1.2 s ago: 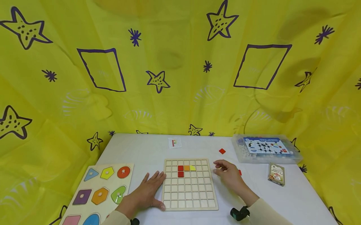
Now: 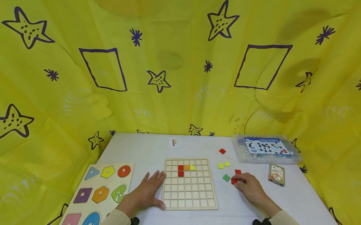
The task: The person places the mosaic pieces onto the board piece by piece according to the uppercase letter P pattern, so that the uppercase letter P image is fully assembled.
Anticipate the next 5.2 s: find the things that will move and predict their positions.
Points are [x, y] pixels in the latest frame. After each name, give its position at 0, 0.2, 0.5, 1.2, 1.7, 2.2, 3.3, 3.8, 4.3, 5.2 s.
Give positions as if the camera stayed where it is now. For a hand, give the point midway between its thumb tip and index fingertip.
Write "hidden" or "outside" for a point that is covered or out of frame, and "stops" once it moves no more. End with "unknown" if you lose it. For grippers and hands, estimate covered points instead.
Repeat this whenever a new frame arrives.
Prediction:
red square mosaic tile: [234, 181] [234, 181] [234, 181] [234, 173] [224, 167] [212, 164] [188, 169] [184, 176] [181, 179] [181, 180]
right hand: [237, 183] [237, 182] [238, 183] [238, 174] [229, 168] [216, 165] [192, 169] [186, 176] [184, 180] [184, 181]

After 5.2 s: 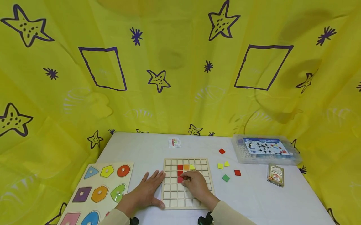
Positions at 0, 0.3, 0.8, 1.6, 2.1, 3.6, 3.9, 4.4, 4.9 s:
red square mosaic tile: [237, 173] [237, 173] [237, 173] [237, 173] [237, 173] [236, 174] [237, 171] [228, 166] [217, 164]
right hand: [184, 181] [184, 180] [187, 175] [218, 161] [241, 167] [241, 174] [241, 172] [232, 167] [222, 164]

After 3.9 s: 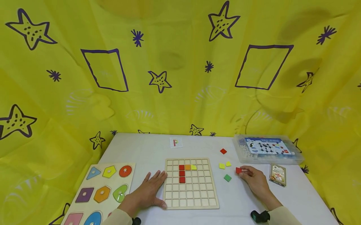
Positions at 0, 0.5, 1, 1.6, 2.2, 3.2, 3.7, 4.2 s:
red square mosaic tile: [239, 171] [229, 166] [218, 164] [207, 167] [195, 176] [183, 185] stops
right hand: [243, 172] [234, 167] [223, 164] [211, 168] [198, 177] [187, 186] stops

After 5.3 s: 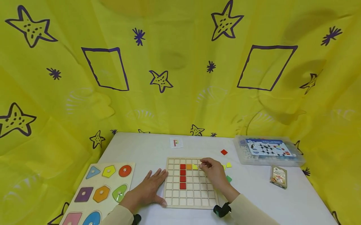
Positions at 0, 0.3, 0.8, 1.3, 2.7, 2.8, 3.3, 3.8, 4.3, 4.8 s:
red square mosaic tile: [224, 152] [224, 152] [224, 152] [222, 153] [221, 152] [220, 151] [215, 152] [208, 156] [203, 162] [198, 168]
right hand: [202, 164] [215, 153] [224, 149] [223, 153] [224, 154] [223, 153] [218, 153] [212, 156] [207, 162] [202, 169]

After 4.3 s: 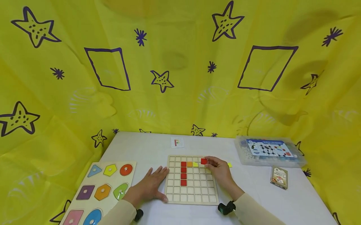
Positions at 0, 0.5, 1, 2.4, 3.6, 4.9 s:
red square mosaic tile: [204, 161] [199, 167] [189, 178] [184, 189] stops
right hand: [208, 162] [202, 168] [192, 179] [186, 191] [197, 177] [232, 175]

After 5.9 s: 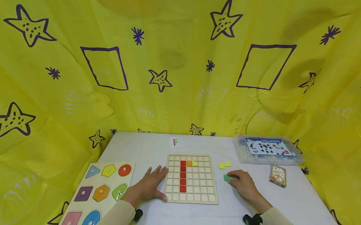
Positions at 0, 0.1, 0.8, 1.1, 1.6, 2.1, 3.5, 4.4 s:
green square mosaic tile: [227, 178] [227, 177] [220, 167] [213, 165] [201, 164] [194, 168] [189, 175] [189, 175]
right hand: [231, 178] [231, 177] [226, 168] [218, 166] [206, 165] [198, 169] [193, 176] [194, 173]

